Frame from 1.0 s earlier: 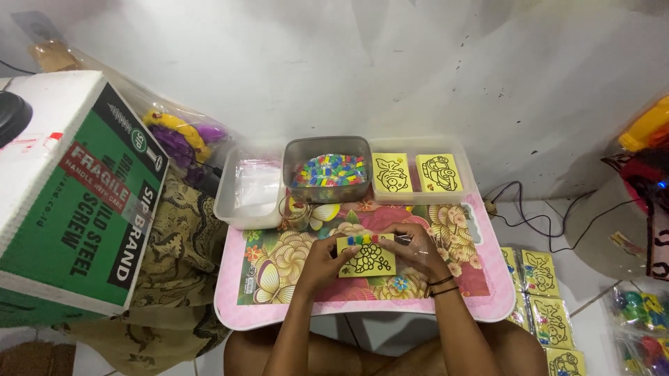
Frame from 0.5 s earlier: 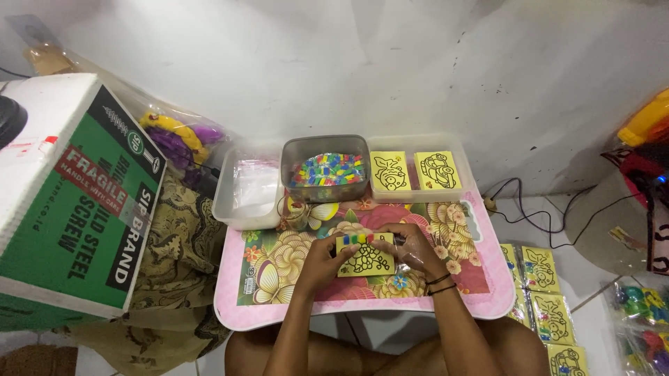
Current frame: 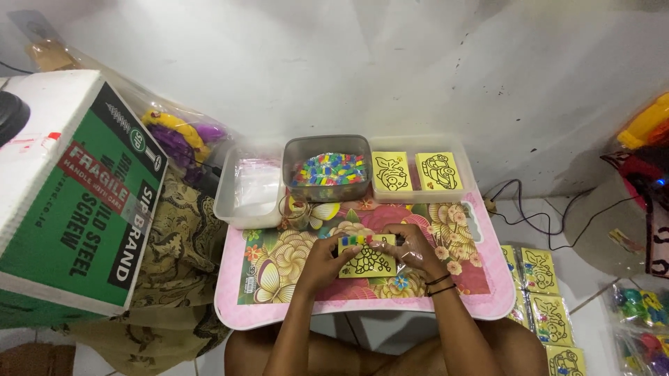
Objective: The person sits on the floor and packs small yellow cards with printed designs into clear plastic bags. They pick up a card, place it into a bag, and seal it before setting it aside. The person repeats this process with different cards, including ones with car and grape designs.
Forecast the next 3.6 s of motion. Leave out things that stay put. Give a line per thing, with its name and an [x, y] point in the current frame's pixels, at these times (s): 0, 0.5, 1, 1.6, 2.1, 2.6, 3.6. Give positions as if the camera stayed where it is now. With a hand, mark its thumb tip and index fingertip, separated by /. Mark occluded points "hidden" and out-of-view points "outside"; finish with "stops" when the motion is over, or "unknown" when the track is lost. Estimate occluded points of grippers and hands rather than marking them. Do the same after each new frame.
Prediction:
yellow card with grape design: [368, 259] [369, 261] [369, 261] [369, 259] [368, 257] [363, 244] [359, 239]
strip of small multicolored packets: [358, 240] [358, 243] [357, 241] [358, 240] [353, 238] [348, 227] [342, 226]
clear plastic bag: [410, 256] [406, 258] [405, 257] [407, 253] [407, 247] [412, 230] [407, 229]
left hand: [355, 249]/[355, 254] [355, 253]/[356, 255] [349, 242]/[346, 261] [353, 246]/[349, 260] [352, 242]/[350, 257] [341, 233]/[349, 245] [340, 233]/[347, 241]
right hand: [374, 246]/[379, 245] [374, 245]/[374, 240] [373, 247]/[376, 245] [373, 245]/[379, 245] [380, 234]/[381, 240] [423, 207]/[410, 214] [413, 212]/[415, 226]

